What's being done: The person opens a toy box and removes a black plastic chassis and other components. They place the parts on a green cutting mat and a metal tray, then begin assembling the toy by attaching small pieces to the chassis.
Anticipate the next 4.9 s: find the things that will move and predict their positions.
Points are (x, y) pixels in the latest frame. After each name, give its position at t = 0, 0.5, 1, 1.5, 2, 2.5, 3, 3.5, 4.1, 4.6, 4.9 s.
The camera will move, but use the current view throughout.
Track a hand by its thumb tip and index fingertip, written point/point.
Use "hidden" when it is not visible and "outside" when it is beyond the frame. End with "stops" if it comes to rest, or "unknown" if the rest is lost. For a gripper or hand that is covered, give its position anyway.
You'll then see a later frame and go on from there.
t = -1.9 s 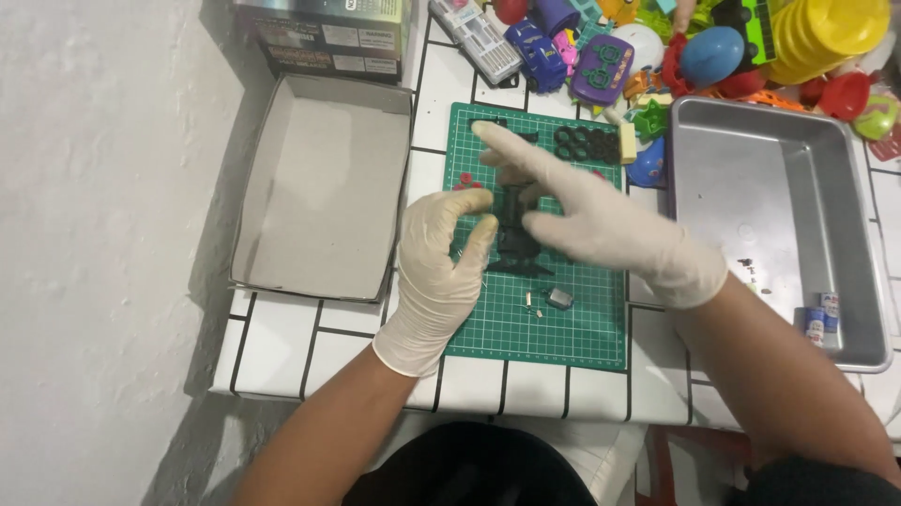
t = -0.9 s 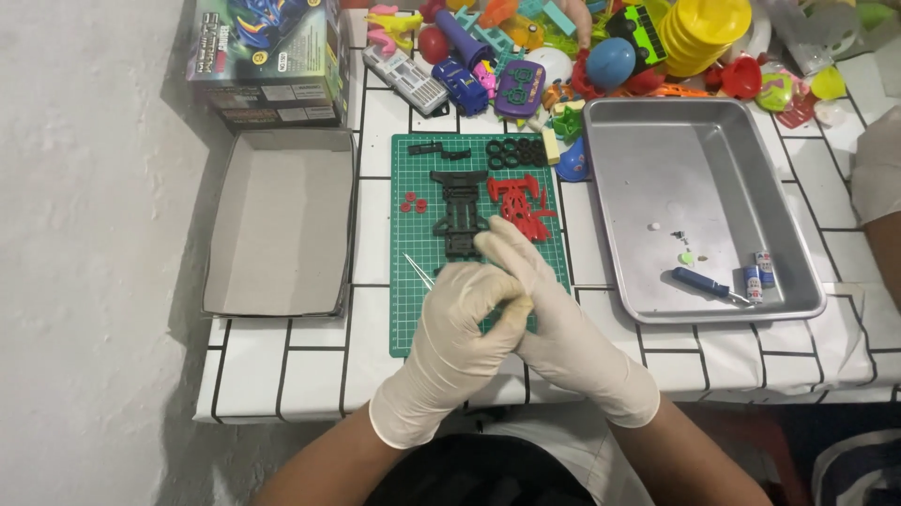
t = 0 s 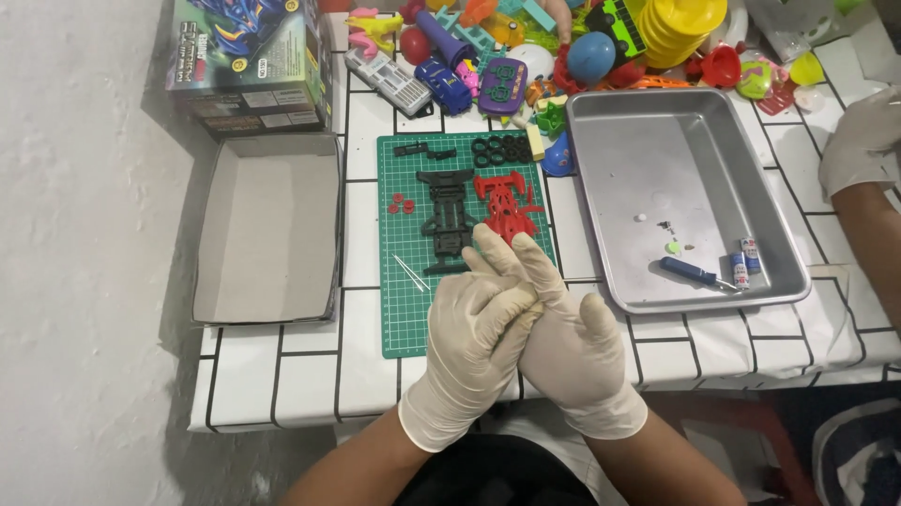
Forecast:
left hand: (530, 304)/(534, 296) (534, 299)/(532, 302) (555, 314)/(557, 307) (543, 297)/(548, 287) (534, 286)/(534, 288) (552, 314)/(551, 329) (433, 308)/(420, 166) (389, 263)/(386, 183) (445, 231)/(419, 191) (446, 234)/(418, 192) (431, 225)/(415, 193)
right hand: (595, 295)/(517, 239) (628, 244)/(613, 247) (621, 318)/(522, 239) (518, 273)/(505, 223) (523, 284)/(508, 222) (502, 272)/(505, 223) (697, 208)/(683, 217) (673, 213)/(673, 224) (488, 168)/(480, 161) (478, 145)/(470, 138) (610, 167)/(617, 169)

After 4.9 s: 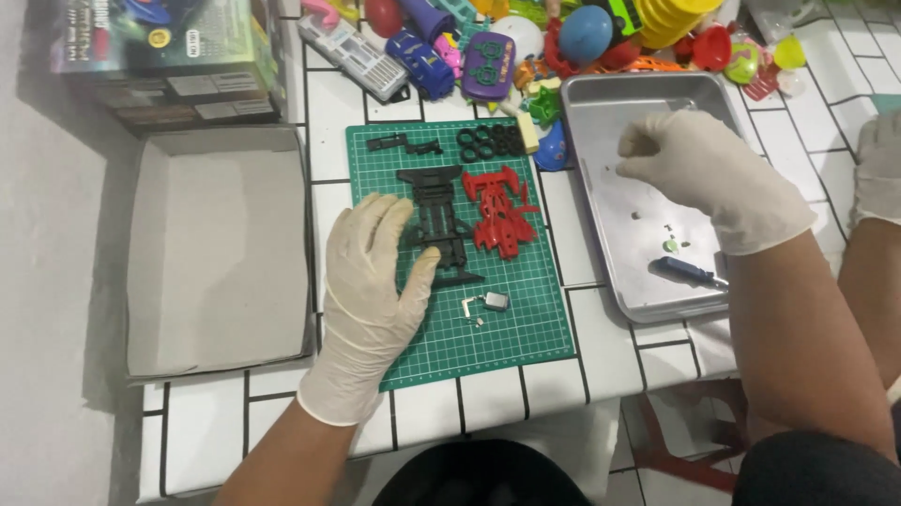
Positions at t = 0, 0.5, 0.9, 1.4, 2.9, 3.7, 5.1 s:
left hand: (432, 247)/(408, 208) (433, 248)/(414, 219) (433, 248)/(416, 225) (424, 247)/(406, 227) (427, 250)/(413, 233) (421, 248)/(411, 235) (418, 248)/(408, 240)
right hand: (619, 168)/(626, 169) (665, 224)/(663, 232) (687, 250)/(676, 258) (616, 262)/(620, 264) (682, 237)/(680, 245) (683, 236)/(674, 226) (644, 181)/(633, 180)

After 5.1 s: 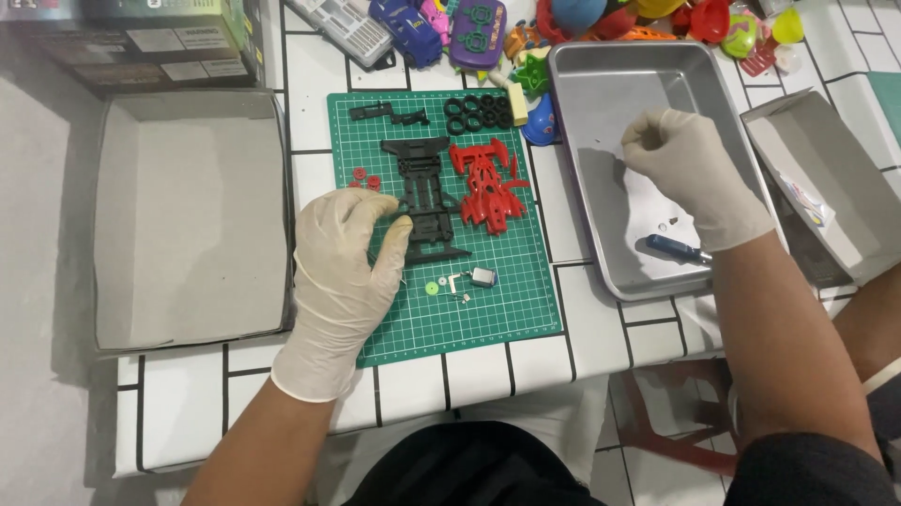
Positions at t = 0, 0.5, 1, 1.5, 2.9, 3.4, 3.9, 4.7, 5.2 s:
left hand: (402, 216)/(392, 208) (410, 222)/(398, 209) (408, 223)/(396, 210) (408, 223)/(396, 210) (316, 258)/(266, 186) (322, 251)/(274, 184) (341, 242)/(311, 183) (337, 244)/(312, 183) (351, 246)/(327, 178)
right hand: (637, 154)/(625, 153) (604, 148)/(595, 139) (604, 137)/(597, 133) (602, 141)/(598, 137) (375, 205)/(368, 206) (384, 191)/(365, 187) (610, 125)/(600, 128) (436, 197)/(447, 199) (447, 202)/(458, 198)

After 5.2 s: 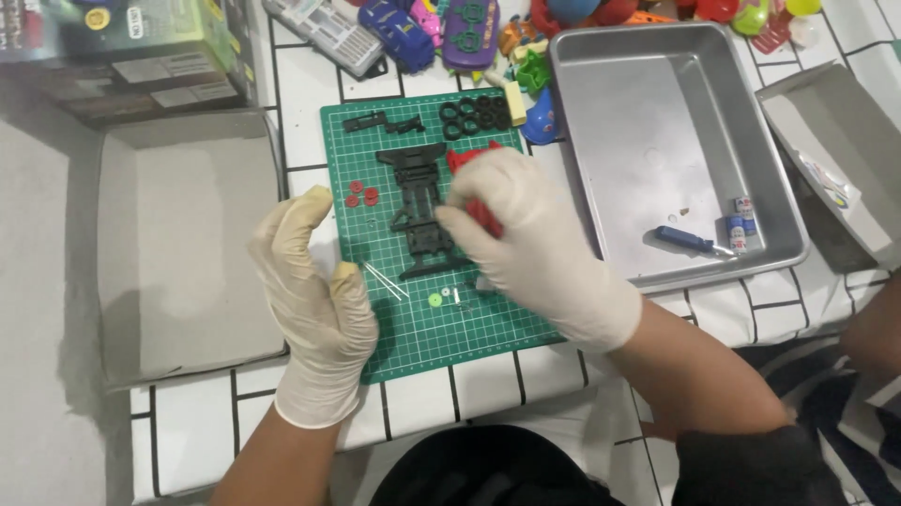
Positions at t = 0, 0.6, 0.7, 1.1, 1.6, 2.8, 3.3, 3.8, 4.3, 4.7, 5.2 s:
blue-handled screwdriver: (693, 242) (684, 212) (701, 177) (722, 187) stops
left hand: (343, 270)/(318, 199) (395, 241)/(379, 191) (413, 237)/(387, 191) (439, 256)/(429, 216) (438, 252)/(428, 214) (370, 344)/(329, 184) (498, 422)/(484, 214) (588, 488)/(561, 229) outside/(557, 294) outside/(515, 293) outside/(494, 326)
right hand: (444, 213)/(455, 209) (694, 221)/(690, 208) (697, 185)/(712, 168) (539, 195)/(535, 141) (502, 204)/(506, 143) (508, 203)/(509, 158) (473, 304)/(475, 299) (502, 349)/(512, 373) (507, 320)/(517, 320) (502, 375)/(493, 372) (500, 337)/(500, 340)

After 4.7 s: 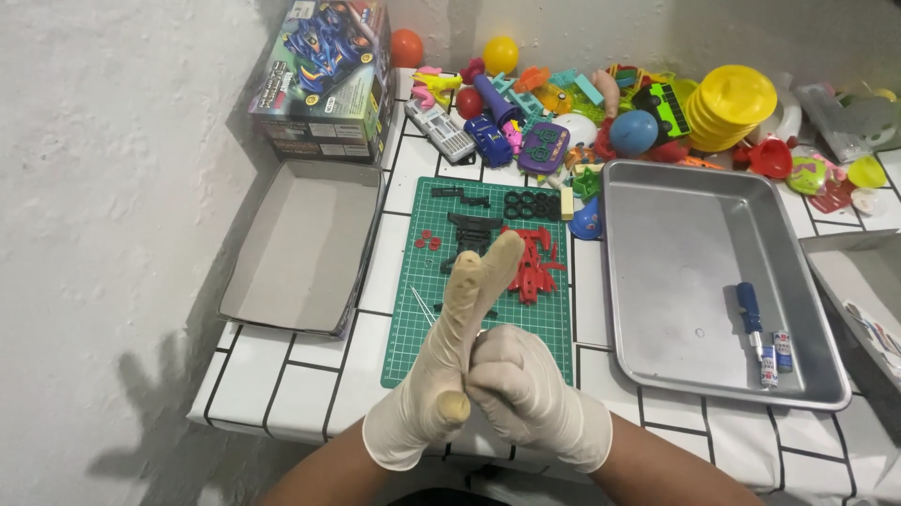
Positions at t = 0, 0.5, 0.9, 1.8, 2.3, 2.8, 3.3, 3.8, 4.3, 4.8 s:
left hand: (449, 413)/(474, 262) (424, 446)/(457, 280) (370, 370)/(414, 219) (333, 355)/(406, 210) (333, 301)/(430, 201) (491, 316)/(495, 308) (503, 331)/(491, 351) (515, 313)/(512, 312) (522, 346)/(518, 360) (533, 346)/(523, 358)
right hand: (479, 377)/(472, 372) (485, 346)/(485, 349) (456, 414)/(455, 412) (469, 381)/(466, 390) (472, 382)/(487, 379) (491, 349)/(498, 292) (468, 345)/(490, 275) (527, 331)/(522, 244) (562, 283)/(528, 225) (584, 278)/(539, 221)

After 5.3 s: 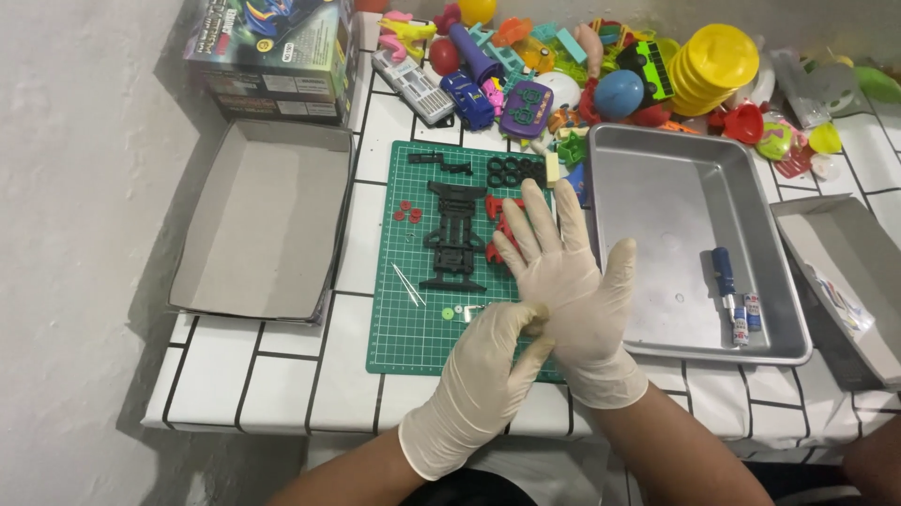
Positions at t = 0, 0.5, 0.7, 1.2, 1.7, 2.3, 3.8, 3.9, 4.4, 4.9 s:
left hand: (550, 339)/(545, 319) (585, 393)/(581, 397) (570, 364)/(564, 367) (557, 366)/(541, 320) (585, 398)/(557, 375) (565, 419)/(573, 427) (536, 323)/(574, 329) (428, 207)/(520, 188) (337, 169)/(410, 87) (298, 168)/(403, 54)
right hand: (627, 243)/(560, 181) (632, 240)/(566, 179) (615, 234)/(577, 187) (542, 224)/(589, 168) (511, 194)/(589, 125) (527, 166)/(561, 103) (677, 452)/(607, 424) (530, 438)/(522, 405) (418, 459)/(413, 454) (415, 453)/(411, 461)

